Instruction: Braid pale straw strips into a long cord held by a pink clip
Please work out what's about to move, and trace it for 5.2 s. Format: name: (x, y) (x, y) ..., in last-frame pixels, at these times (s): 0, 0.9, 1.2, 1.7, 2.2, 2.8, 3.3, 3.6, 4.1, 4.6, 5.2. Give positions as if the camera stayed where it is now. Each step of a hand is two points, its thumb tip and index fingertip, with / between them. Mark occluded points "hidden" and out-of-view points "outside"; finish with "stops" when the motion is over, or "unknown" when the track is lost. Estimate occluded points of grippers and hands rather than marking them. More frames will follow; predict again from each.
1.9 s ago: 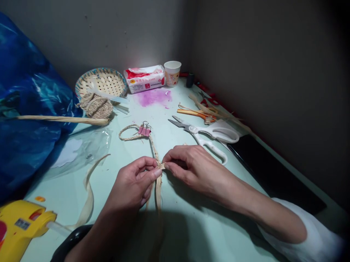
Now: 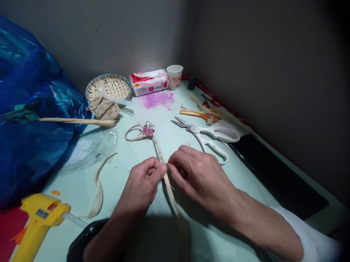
braided straw cord: (161, 156) (159, 157) (161, 157) (157, 159) (155, 158) (154, 160) (154, 159) (153, 160) (157, 159) (157, 158) (158, 160)
pale straw strip: (168, 170) hidden hidden (191, 209) hidden hidden hidden hidden hidden hidden hidden
left hand: (170, 163)/(160, 178) (167, 167)/(165, 180) (169, 167)/(168, 182) (163, 168)/(164, 177) (162, 169)/(160, 176) (157, 171)/(162, 175) (152, 174)/(158, 180) (157, 186)/(160, 188) (156, 180)/(161, 186) (167, 167)/(166, 169) (163, 170)/(159, 180)
right hand: (172, 165)/(175, 173) (177, 187)/(167, 184) (176, 197)/(164, 173) (174, 163)/(169, 160) (162, 171)/(160, 181) (161, 168)/(159, 184) (161, 171)/(157, 180) (161, 172)/(159, 185) (163, 170)/(162, 183) (165, 166)/(162, 182) (175, 179)/(172, 183)

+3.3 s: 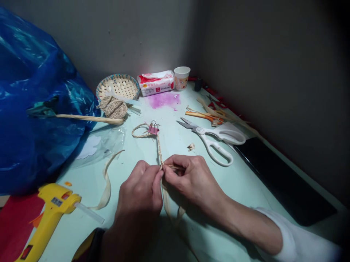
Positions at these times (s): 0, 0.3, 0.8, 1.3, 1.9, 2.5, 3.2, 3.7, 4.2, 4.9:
left hand: (158, 171)/(163, 177) (162, 182)/(165, 184) (162, 176)/(166, 182) (172, 165)/(171, 167) (169, 168)/(165, 178) (170, 168)/(168, 176) (168, 174)/(164, 171) (163, 175)/(158, 168) (156, 181)/(160, 191) (167, 187)/(171, 196)
right hand: (167, 168)/(163, 177) (167, 169)/(165, 181) (169, 167)/(168, 179) (170, 164)/(168, 179) (180, 177)/(176, 181) (173, 190)/(168, 192) (164, 174)/(161, 173) (165, 172)/(168, 189) (165, 171)/(164, 188) (163, 172)/(162, 185)

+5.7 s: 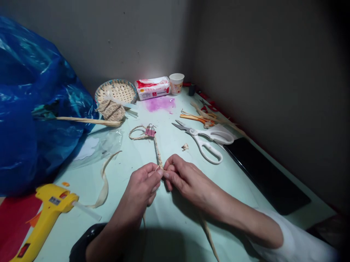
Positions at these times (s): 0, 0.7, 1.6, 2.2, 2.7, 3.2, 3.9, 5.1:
left hand: (166, 167)/(163, 177) (165, 169)/(164, 180) (164, 176)/(159, 172) (159, 180)/(163, 182) (169, 194)/(175, 191) (163, 174)/(163, 176) (167, 174)/(161, 185) (166, 181)/(157, 171)
right hand: (165, 171)/(167, 177) (170, 179)/(169, 184) (158, 174)/(167, 189) (165, 174)/(167, 191) (161, 174)/(161, 191) (165, 172)/(165, 192) (177, 188)/(179, 192) (160, 181)/(164, 195)

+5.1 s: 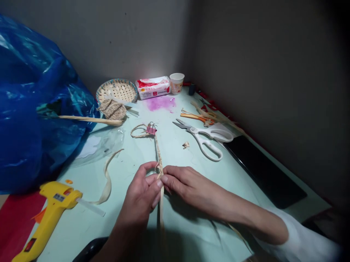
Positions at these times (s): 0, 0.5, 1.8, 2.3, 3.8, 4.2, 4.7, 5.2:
braided straw cord: (159, 158) (160, 157) (162, 159) (162, 160) (161, 162) (163, 161) (165, 157) (167, 155)
left hand: (169, 176)/(160, 167) (164, 178)/(158, 164) (172, 173)/(166, 177) (173, 175)/(172, 182) (160, 181)/(160, 173) (174, 203)/(180, 204) (173, 175)/(170, 176) (180, 171)/(174, 175)
right hand: (163, 176)/(167, 190) (165, 175)/(166, 192) (171, 176)/(167, 187) (184, 186)/(180, 188) (166, 176)/(164, 186) (170, 177)/(165, 190) (172, 174)/(169, 189) (178, 172)/(172, 179)

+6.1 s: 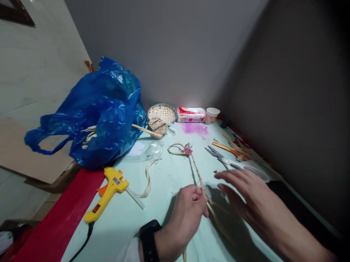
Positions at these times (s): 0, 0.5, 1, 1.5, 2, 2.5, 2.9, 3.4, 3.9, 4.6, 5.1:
braided straw cord: (199, 178) (193, 166) (195, 168) (204, 177) stops
pale straw strip: (148, 179) (169, 188) (223, 221) (243, 221) (232, 213) (222, 204) (220, 206) (219, 205) (213, 204) (212, 201) (212, 215)
left hand: (209, 197)/(207, 202) (214, 189)/(214, 184) (213, 195)/(211, 207) (214, 195)/(209, 203) (214, 194)/(210, 199) (214, 196)/(209, 198) (212, 196)/(208, 198) (214, 195)/(209, 197) (214, 195)/(210, 197) stops
right hand: (218, 187)/(210, 183) (151, 169)/(152, 173) (211, 204)/(200, 196) (253, 222)/(231, 211) (232, 203)/(222, 197) (217, 198)/(217, 203) (215, 198)/(219, 205) (213, 198)/(212, 200) (221, 201)/(219, 211) (225, 208)/(221, 215) (214, 213)/(205, 211)

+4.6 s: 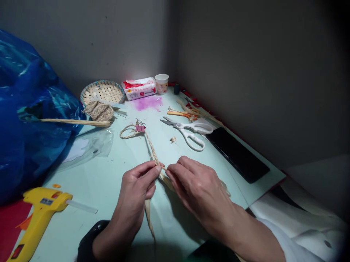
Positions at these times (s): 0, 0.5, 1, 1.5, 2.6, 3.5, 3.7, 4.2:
pale straw strip: (166, 170) (167, 183) (167, 197) (168, 199) hidden hidden hidden hidden
left hand: (163, 165)/(163, 168) (163, 167)/(164, 167) (161, 168)/(161, 172) (156, 171)/(147, 169) (156, 177)/(156, 184) (166, 171)/(165, 170) (167, 172)/(164, 173) (164, 168)/(159, 175)
right hand: (171, 173)/(171, 181) (163, 183)/(157, 184) (165, 177)/(163, 171) (151, 173)/(157, 187) (157, 170)/(159, 182) (161, 166)/(161, 182) (163, 169)/(158, 180) (166, 174)/(167, 179)

